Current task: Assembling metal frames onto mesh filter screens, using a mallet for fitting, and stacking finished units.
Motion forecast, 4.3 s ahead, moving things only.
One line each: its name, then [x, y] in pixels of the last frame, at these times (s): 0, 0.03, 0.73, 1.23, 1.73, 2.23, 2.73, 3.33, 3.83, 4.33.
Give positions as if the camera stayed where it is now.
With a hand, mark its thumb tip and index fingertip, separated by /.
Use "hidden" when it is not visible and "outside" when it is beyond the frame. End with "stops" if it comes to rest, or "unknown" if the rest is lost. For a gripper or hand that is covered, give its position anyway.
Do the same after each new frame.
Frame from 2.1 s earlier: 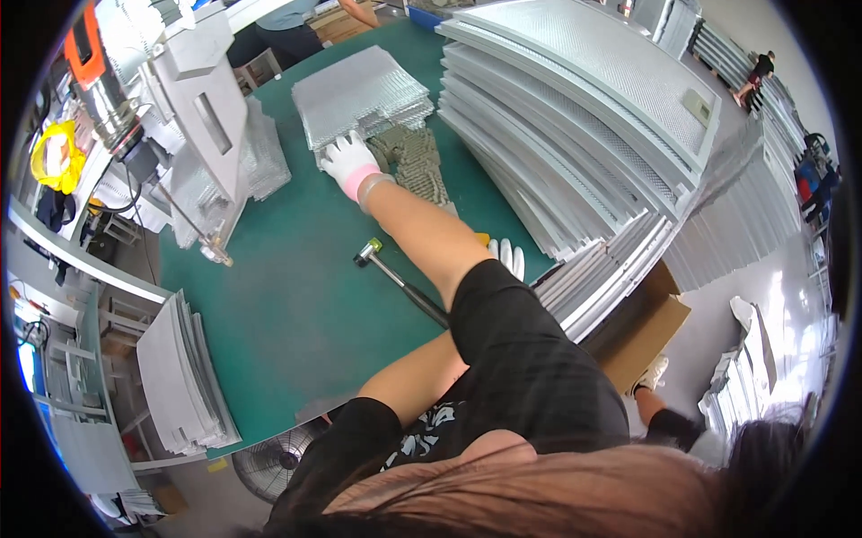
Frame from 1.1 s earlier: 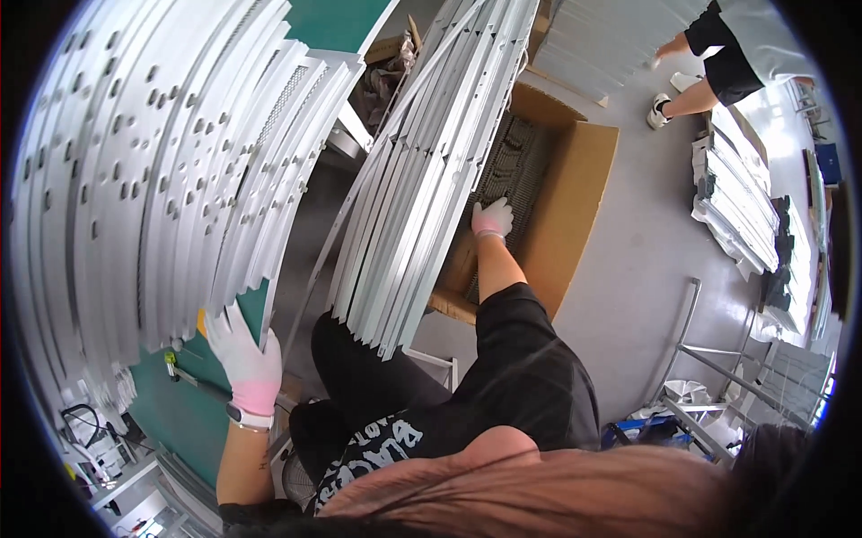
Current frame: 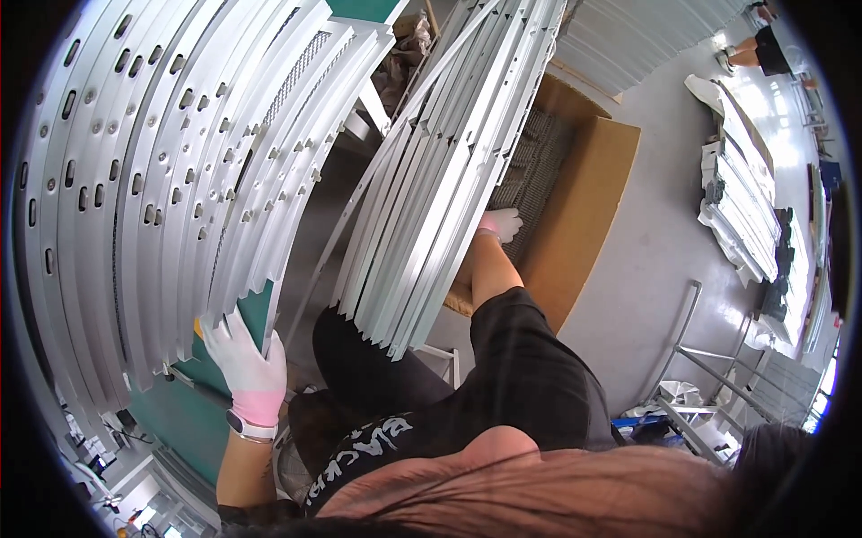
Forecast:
stack of olive plastic latches: hidden hidden hidden hidden [523, 208] [397, 444] [249, 506] [173, 440] [131, 388] [144, 347]
stack of olive plastic latches: hidden hidden hidden hidden hidden [427, 466] [323, 506] [109, 289] [109, 309] [109, 309]
left hand: [263, 336]/[226, 299] [264, 336]/[226, 299] [263, 336]/[225, 300] [261, 336]/[226, 295] [271, 325]/[233, 286] [355, 439]/[299, 370] [246, 482]/[237, 461] [177, 420]/[166, 399] [163, 364]/[139, 347] [175, 340]/[143, 331]
right hand: [487, 213]/[510, 215] [487, 214]/[510, 215] [486, 214]/[512, 212] [478, 216]/[507, 210] [502, 223]/[530, 218] [429, 449]/[433, 385] [333, 505]/[304, 463] [148, 300]/[123, 290] [162, 375]/[134, 348] [165, 317]/[147, 307]

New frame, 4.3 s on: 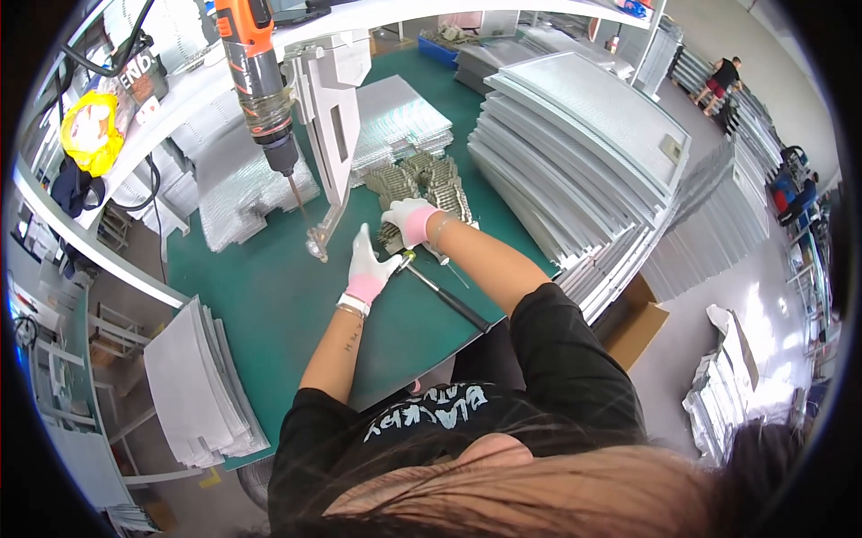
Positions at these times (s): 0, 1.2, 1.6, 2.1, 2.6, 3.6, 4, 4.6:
stack of olive plastic latches: [393, 234] [411, 226] stops
left hand: [397, 256]/[367, 225] [401, 235]/[377, 210] [376, 265]/[351, 247] [340, 277]/[312, 255] [226, 413]/[193, 407] [196, 406]/[187, 417] [232, 420]/[195, 422] [227, 436]/[190, 438]
right hand: [410, 238]/[392, 219] [526, 363]/[534, 343] [491, 421]/[497, 398] [427, 476]/[430, 458] [429, 386]/[419, 362] [415, 345]/[411, 336] [391, 304]/[393, 301] [282, 146]/[299, 136]

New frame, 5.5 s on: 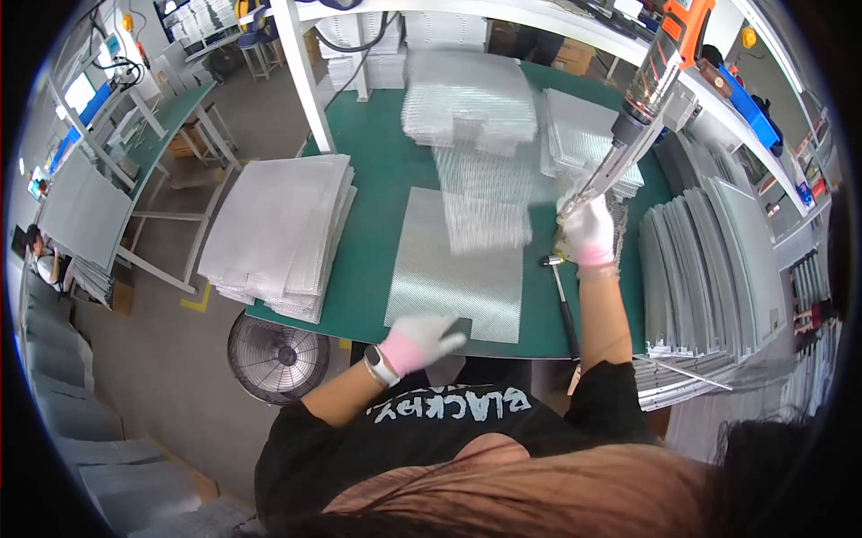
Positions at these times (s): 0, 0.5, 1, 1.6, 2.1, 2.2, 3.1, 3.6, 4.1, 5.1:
shiny notched mesh sheet: [492, 191] [477, 242] [466, 249] [463, 252] stops
coarse notched mesh sheet: hidden hidden hidden [586, 131] [586, 131] [586, 131] [588, 130] [595, 133] [603, 140] [451, 241]
left hand: [461, 337]/[450, 314] [369, 263]/[410, 256] [425, 289]/[398, 252] [421, 292]/[396, 253] [418, 289]/[400, 248] [420, 291]/[413, 251] [418, 301]/[415, 263] [417, 297]/[415, 258] unknown
right hand: [587, 195]/[577, 181] [538, 311]/[550, 286] [519, 299]/[536, 270] [514, 301]/[523, 280] [513, 300]/[521, 281] [516, 296]/[522, 279] [567, 145]/[589, 146] [583, 151]/[605, 149] [603, 151]/[622, 151] [528, 304]/[564, 257]

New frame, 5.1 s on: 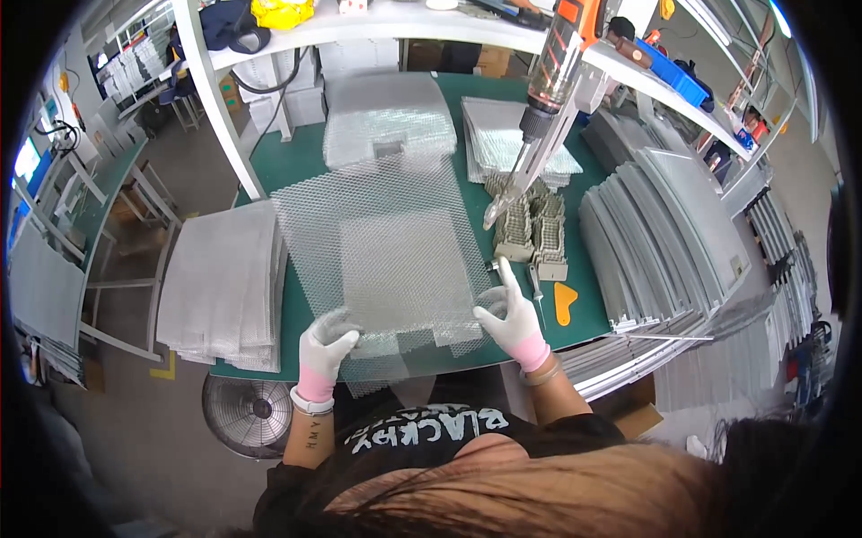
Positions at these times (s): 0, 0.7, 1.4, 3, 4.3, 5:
coarse notched mesh sheet: [385, 269] [403, 279] [404, 279] [409, 302] [406, 315] [405, 312]
left hand: [353, 333]/[340, 305] [377, 316]/[349, 278] [380, 316]/[353, 279] [386, 375]/[397, 379] [392, 398]/[403, 397] [406, 392]/[417, 396]
right hand: [479, 312]/[505, 260] [461, 310]/[475, 278] [458, 312]/[466, 288] [415, 386]/[409, 379] [421, 397]/[421, 405] [438, 380]/[432, 389]

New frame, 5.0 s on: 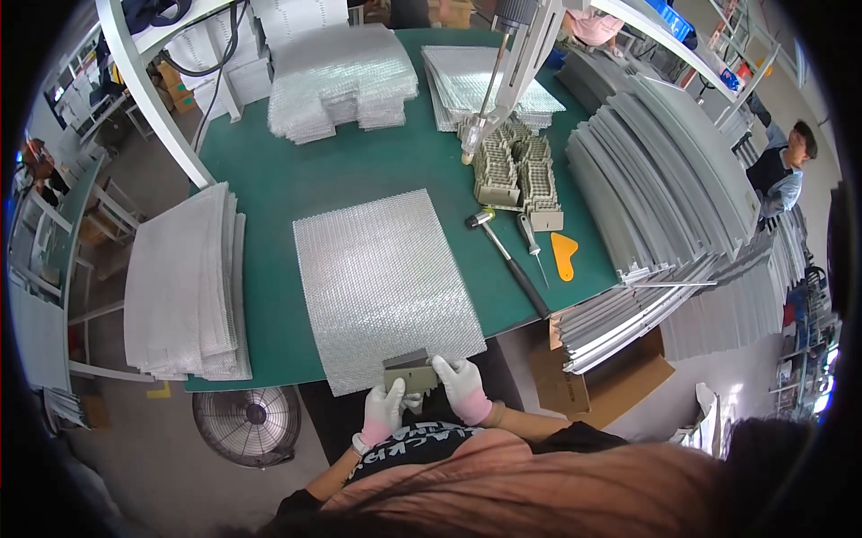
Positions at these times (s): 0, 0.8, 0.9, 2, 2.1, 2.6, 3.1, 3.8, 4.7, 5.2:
coarse notched mesh sheet: [385, 286] [397, 289] [402, 293] [399, 297] [399, 298] [399, 262] [399, 242] stops
single olive plastic latch: [411, 378] [438, 371] [447, 374] [444, 370] [443, 368] [427, 333] [406, 300] [407, 307] stops
bendable aluminium frame strip: hidden hidden hidden hidden hidden [654, 290] [645, 287] [595, 319] [610, 330] [604, 334]
left hand: [399, 379]/[412, 381] [434, 347]/[434, 302] [441, 351]/[441, 307] [447, 352]/[447, 322] [443, 350]/[444, 322] [436, 344]/[436, 301] [433, 350]/[442, 317] [411, 374]/[416, 367] [522, 373]/[528, 377] [512, 374]/[513, 384]
right hand: [433, 361]/[428, 371] [450, 358]/[434, 361] [458, 359]/[442, 362] [458, 344]/[447, 346] [455, 343]/[445, 343] [471, 370]/[470, 363] [508, 308]/[512, 302] [547, 316]/[543, 323] [610, 321]/[603, 319] [597, 317]/[592, 314]

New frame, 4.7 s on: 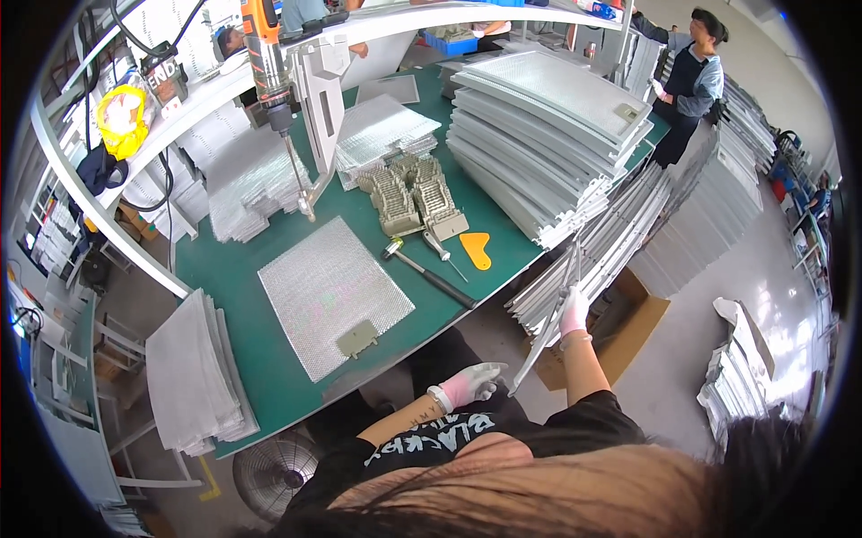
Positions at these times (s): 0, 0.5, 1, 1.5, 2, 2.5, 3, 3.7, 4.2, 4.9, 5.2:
coarse notched mesh sheet: [334, 293] [334, 293] [334, 293] [334, 293] [334, 293] [334, 293] [334, 293] [334, 293] [313, 293] stops
single olive plastic latch: [357, 339] [357, 339] [357, 339] [357, 339] [357, 339] [357, 339] [357, 339] [357, 339] [322, 339] [332, 332] [342, 335]
bendable aluminium frame strip: [567, 296] [550, 301] [563, 313] [576, 327] [547, 303] [508, 361] [438, 380] [429, 368] [428, 367] [423, 374] [436, 355]
left hand: [493, 365]/[504, 367] [482, 369]/[489, 377] [452, 399]/[459, 399] [446, 387]/[449, 381] [450, 366]/[438, 330] [274, 374]/[293, 361] [307, 420]/[322, 418] [391, 388]/[397, 377] [355, 317]/[371, 309] [371, 300]/[378, 295] [405, 318]/[401, 307]
right hand: [568, 287]/[562, 288] [555, 289]/[550, 288] [578, 273]/[572, 274] [633, 280]/[624, 276] [612, 267]/[599, 261] [648, 254]/[641, 248] [434, 213]/[426, 227] [393, 305]/[395, 312] [421, 332]/[413, 305] [409, 328]/[399, 305] [385, 289]/[379, 279]

